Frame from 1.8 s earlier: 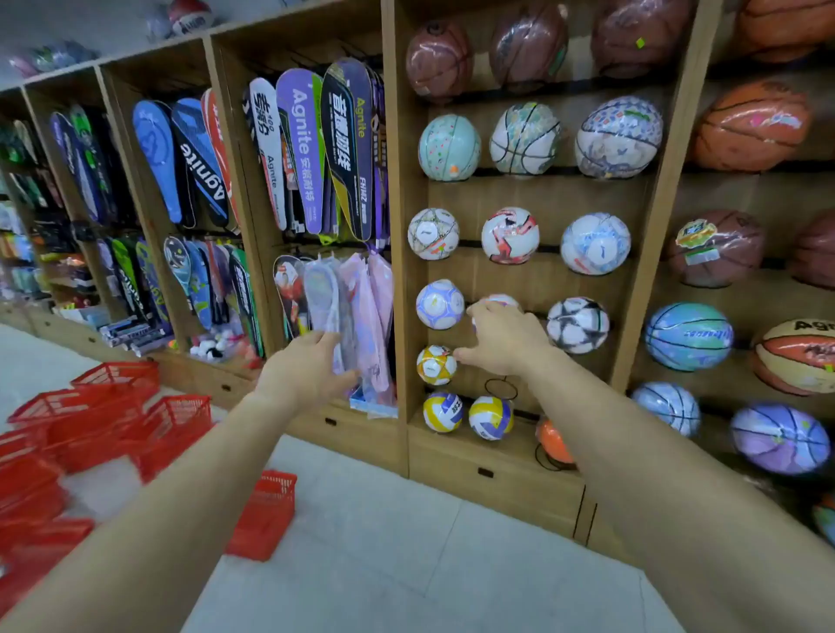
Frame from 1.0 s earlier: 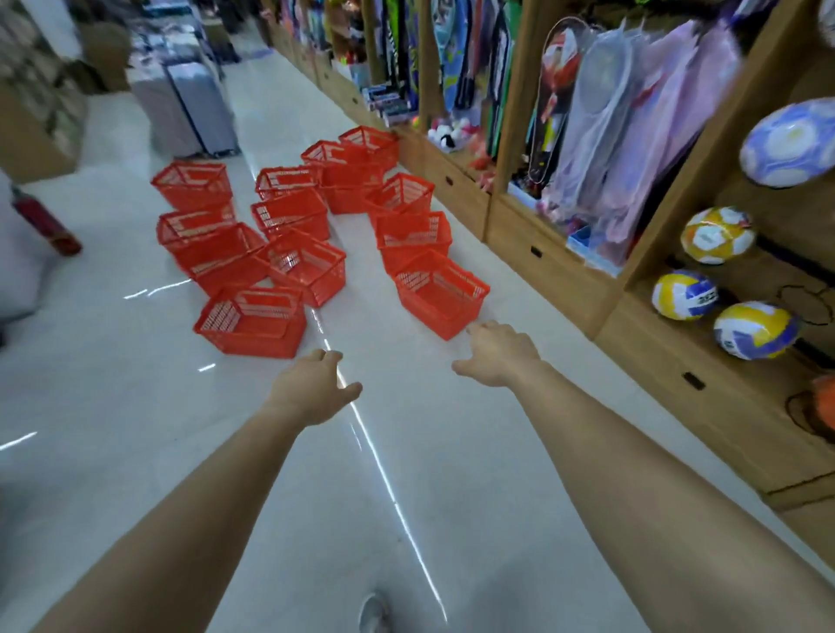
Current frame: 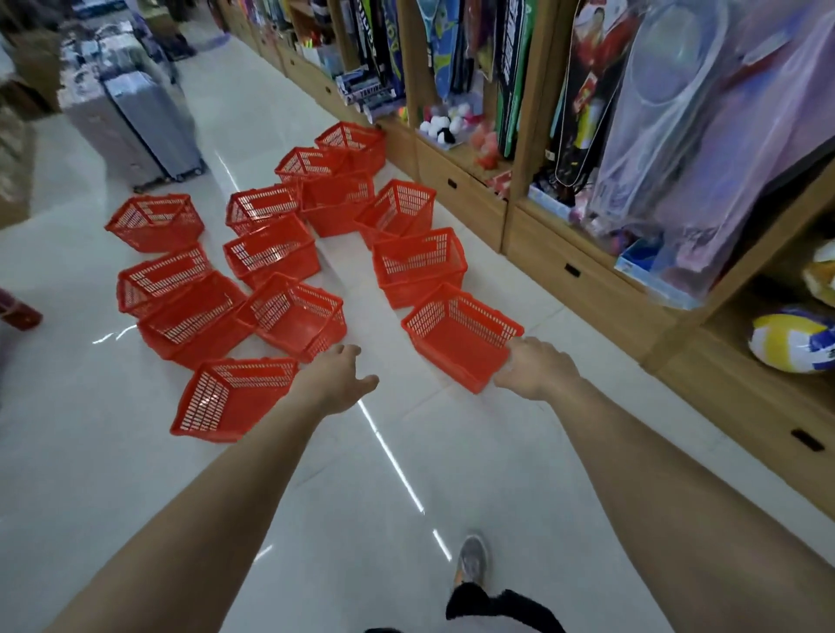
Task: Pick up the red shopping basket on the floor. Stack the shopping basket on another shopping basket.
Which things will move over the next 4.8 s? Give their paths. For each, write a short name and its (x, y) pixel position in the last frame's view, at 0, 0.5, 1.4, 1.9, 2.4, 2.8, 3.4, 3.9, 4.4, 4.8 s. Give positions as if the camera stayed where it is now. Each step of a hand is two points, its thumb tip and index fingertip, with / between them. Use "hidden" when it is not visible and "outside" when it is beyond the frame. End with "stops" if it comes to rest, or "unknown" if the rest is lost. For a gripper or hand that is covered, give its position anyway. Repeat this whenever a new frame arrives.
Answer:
red shopping basket: (462, 337) (462, 337) (464, 335) (455, 338) (378, 285) (264, 281) (174, 293) (165, 312) (198, 351) (214, 373)
left hand: (377, 376)/(355, 347) (404, 274)/(389, 263) (431, 298)/(418, 291) (400, 313)/(395, 313) (300, 297)/(295, 300) (185, 329)/(180, 335) (81, 333)/(77, 346) (61, 336)/(54, 348) (119, 365)/(116, 367) (146, 377)/(143, 377)
right hand: (491, 381)/(507, 356) (493, 278)/(507, 271) (493, 340)/(510, 338) (500, 328)/(511, 318) (431, 238)/(432, 224) (307, 211)/(298, 198) (218, 230)/(210, 218) (224, 272)/(226, 256) (251, 338)/(260, 322) (260, 379)/(272, 362)

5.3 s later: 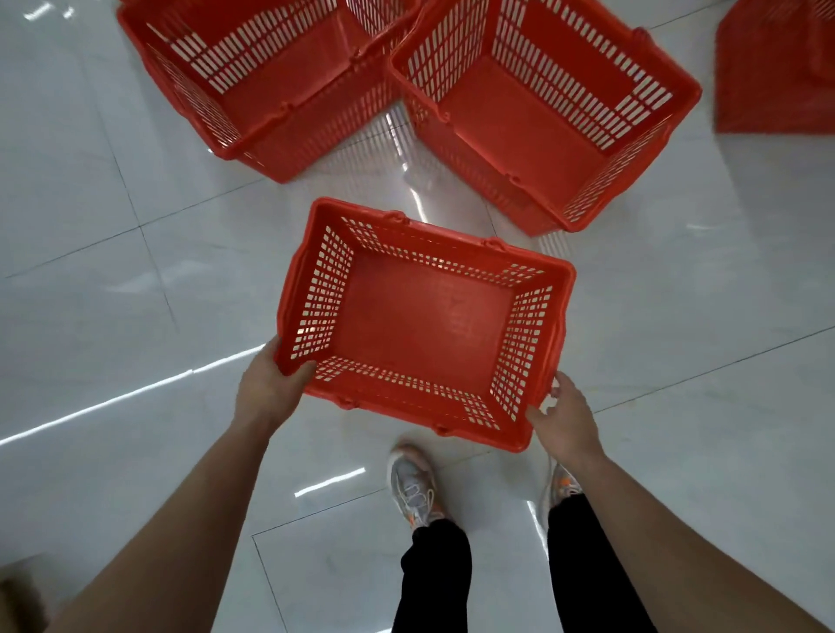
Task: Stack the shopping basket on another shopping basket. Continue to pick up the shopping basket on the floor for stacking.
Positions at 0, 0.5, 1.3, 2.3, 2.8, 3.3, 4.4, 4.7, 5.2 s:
red shopping basket: (425, 324) (408, 307) (66, 240) outside (190, 11) (159, 6) stops
red shopping basket: (425, 329) (407, 312) outside outside outside hidden hidden hidden hidden
red shopping basket: (538, 111) (538, 111) (538, 111) (538, 111) (538, 111) (538, 111) (534, 5) outside outside
left hand: (313, 362)/(288, 336) (289, 323)/(263, 317) outside (92, 36)/(104, 42) (90, 82)/(53, 94) outside outside outside outside
right hand: (520, 405)/(542, 374) (522, 356)/(551, 307) (322, 141)/outside outside outside outside (696, 53)/(712, 34) outside outside

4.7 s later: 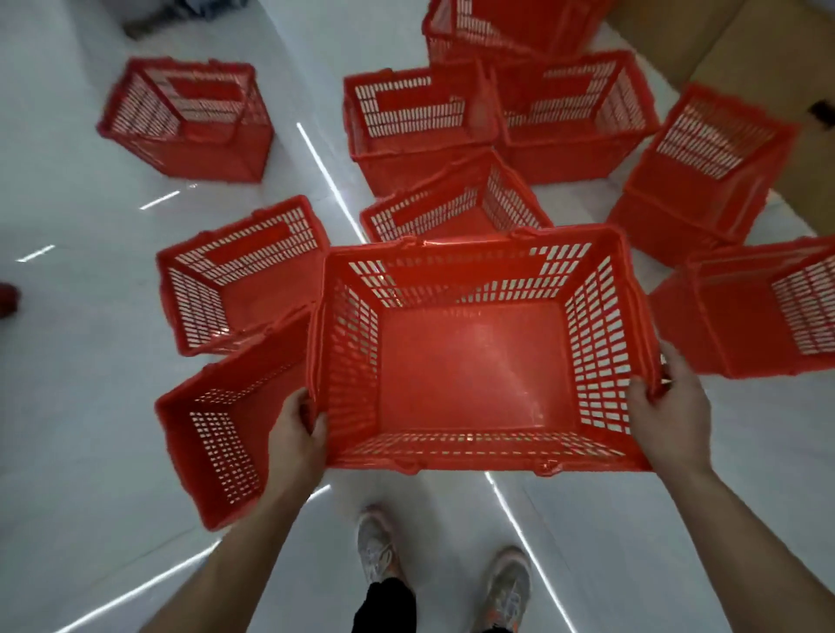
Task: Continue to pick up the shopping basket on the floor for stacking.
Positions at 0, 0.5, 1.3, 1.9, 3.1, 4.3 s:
red shopping basket: (480, 355) (261, 358) outside (221, 402) (206, 427) (206, 427)
left hand: (324, 415)/(312, 389) (30, 503)/(8, 481) outside (69, 523)/(55, 515) (535, 339)/(499, 309) (745, 289)/(701, 270)
right hand: (638, 381)/(649, 342) (417, 329)/(408, 282) (137, 410)/(138, 367) (314, 353)/(311, 324) (667, 346)/(686, 324) outside

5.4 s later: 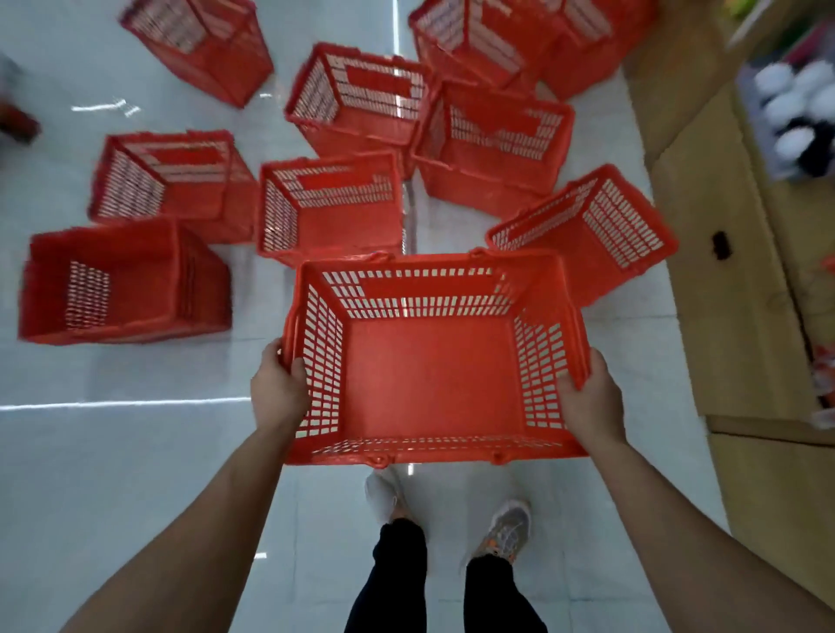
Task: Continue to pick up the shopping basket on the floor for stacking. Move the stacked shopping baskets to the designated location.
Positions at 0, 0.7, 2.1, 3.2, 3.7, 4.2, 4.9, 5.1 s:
red shopping basket: (434, 363) outside (25, 245) (113, 290) stops
red shopping basket: (331, 209) (331, 209) (331, 209) (331, 209) (331, 209) (331, 209) (329, 209) (318, 188)
left hand: (298, 357)/(287, 344) outside outside (40, 250)/(34, 240) (179, 208)/(173, 193) (245, 190)/(234, 182) (248, 204)/(241, 190) (222, 175)/(217, 161)
right hand: (562, 377)/(573, 356) outside (38, 198)/(61, 177) (133, 239)/(167, 228) (296, 224)/(332, 213) (350, 196)/(378, 192) (387, 194)/(398, 185) (380, 173)/(389, 160)

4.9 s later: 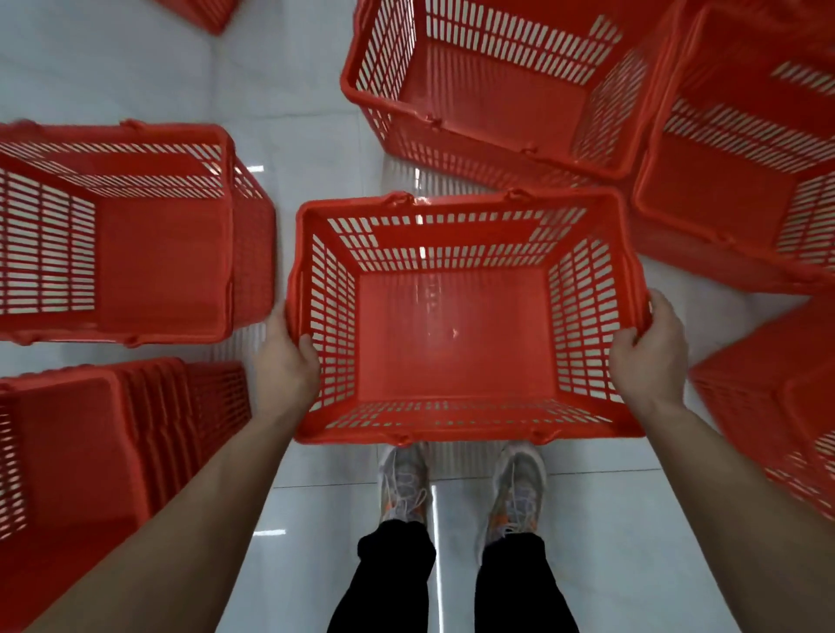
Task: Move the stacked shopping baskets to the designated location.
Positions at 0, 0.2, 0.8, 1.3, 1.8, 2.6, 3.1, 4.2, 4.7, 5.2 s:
red shopping basket: (463, 320) (478, 324) (29, 593) outside outside outside stops
red shopping basket: (776, 398) (776, 398) (776, 398) (776, 398) (776, 398) (776, 398) (776, 398) (776, 398) outside outside
left hand: (303, 339)/(283, 301) (255, 335)/(233, 288) unknown
right hand: (630, 334)/(639, 298) (695, 345)/(707, 300) (792, 538)/outside outside outside outside/(117, 568) outside/(523, 532) outside outside outside

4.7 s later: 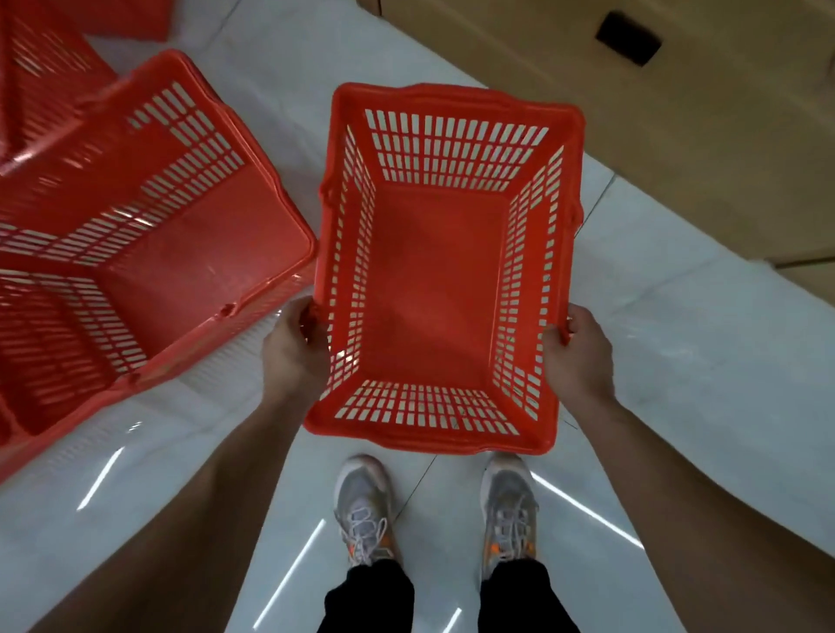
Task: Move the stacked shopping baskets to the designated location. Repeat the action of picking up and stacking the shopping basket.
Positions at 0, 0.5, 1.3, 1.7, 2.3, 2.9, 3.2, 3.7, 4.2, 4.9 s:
red shopping basket: (444, 271) (478, 338) hidden hidden hidden hidden outside outside outside outside

